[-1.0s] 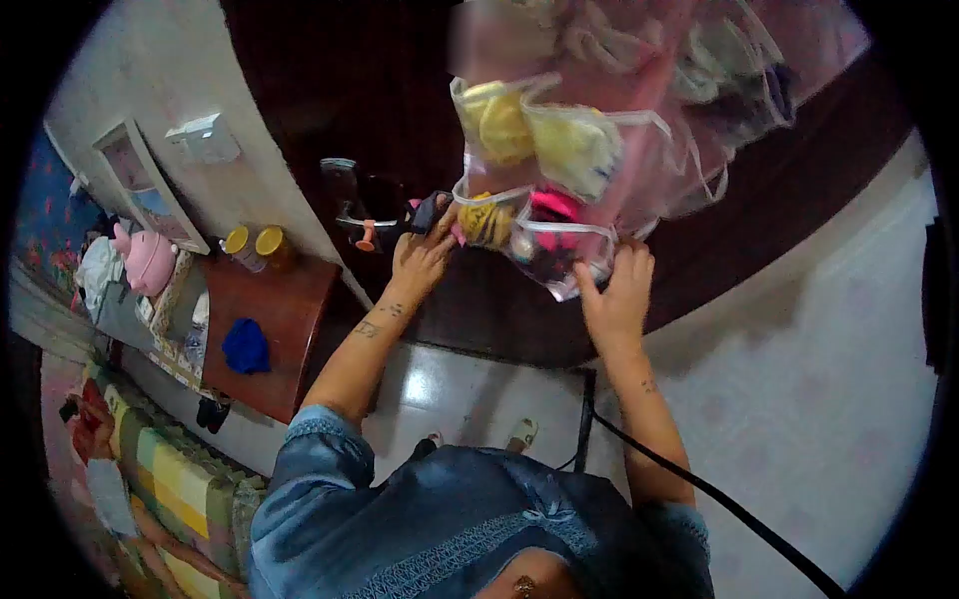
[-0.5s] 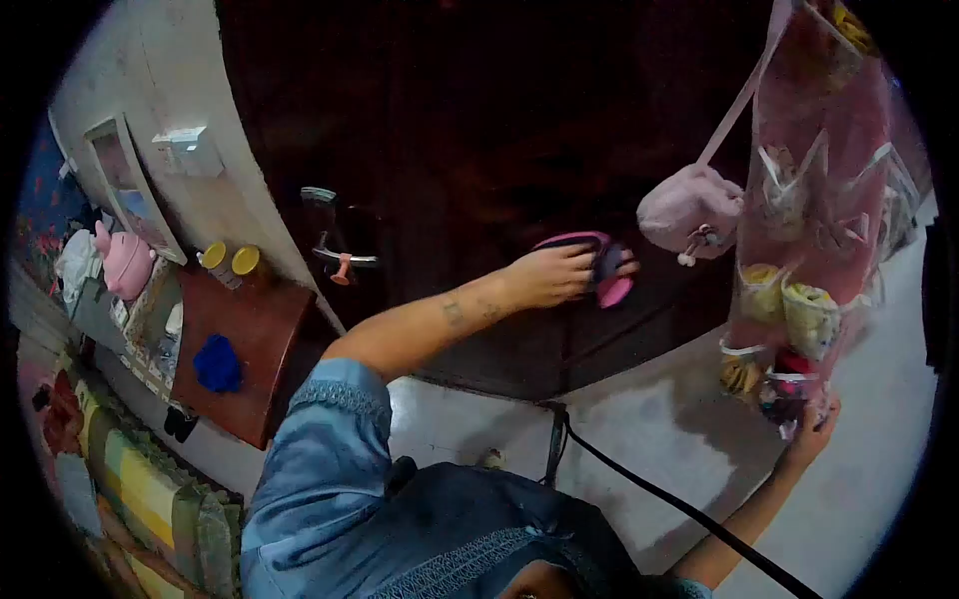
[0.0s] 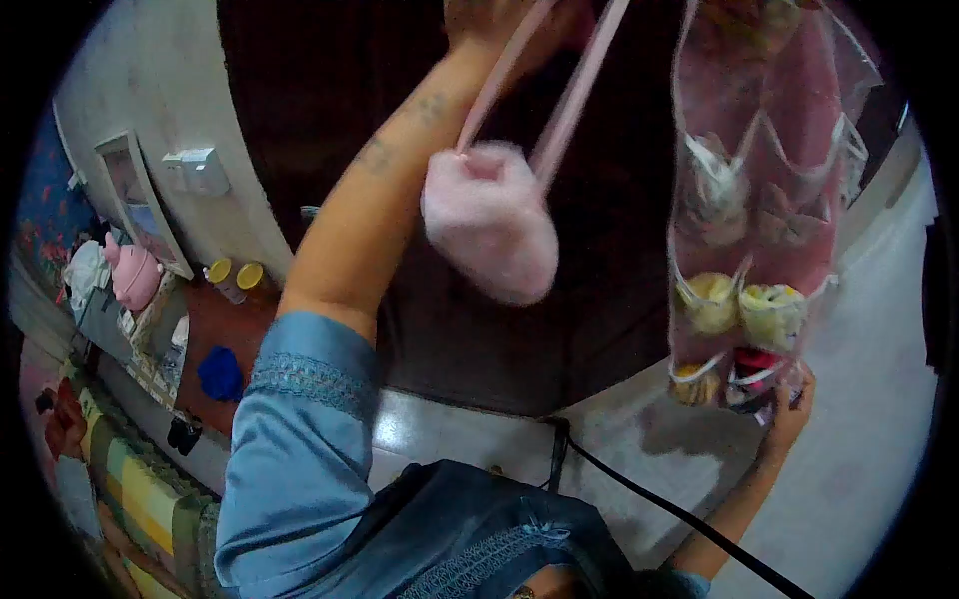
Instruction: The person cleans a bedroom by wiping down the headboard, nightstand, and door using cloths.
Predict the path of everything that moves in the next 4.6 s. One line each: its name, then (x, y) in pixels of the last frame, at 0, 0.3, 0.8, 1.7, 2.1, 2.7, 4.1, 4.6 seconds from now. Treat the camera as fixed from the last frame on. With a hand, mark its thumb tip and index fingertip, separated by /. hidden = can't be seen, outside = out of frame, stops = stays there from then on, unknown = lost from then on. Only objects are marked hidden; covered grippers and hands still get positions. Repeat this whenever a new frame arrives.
pink and grey cleaning cloth: (571, 25) (516, 150) (475, 15) hidden hidden (199, 294) (282, 512) (283, 535)
pink hanging pocket organizer: (757, 202) (742, 189) (743, 189) (745, 131) (727, 133) stops
small pink plush bag with strap: (490, 222) (625, 224) (557, 190) (586, 218) (493, 165) stops
left hand: (592, 5)/outside (488, 196)/(512, 172) outside unknown
right hand: (783, 381)/(795, 366) (746, 369)/(759, 353) (734, 373)/(749, 355) (710, 401)/(741, 367) (786, 394)/(814, 351) (272, 246)/(267, 196) (269, 474)/(241, 460) (268, 442)/(262, 433)

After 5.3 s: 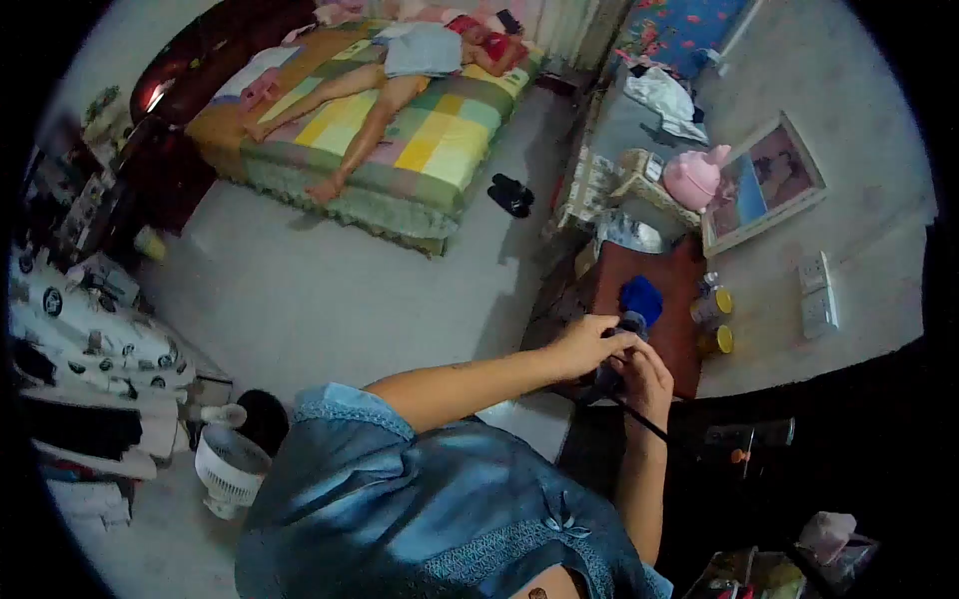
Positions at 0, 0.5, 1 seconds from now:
pink and grey cleaning cloth: (622, 347) (689, 344) (817, 320)
left hand: (637, 340)/(632, 344) (690, 322)/(700, 343) (810, 283)/(825, 307)
right hand: (634, 357)/(623, 338) (712, 331)/(698, 322) (826, 461)/(844, 448)

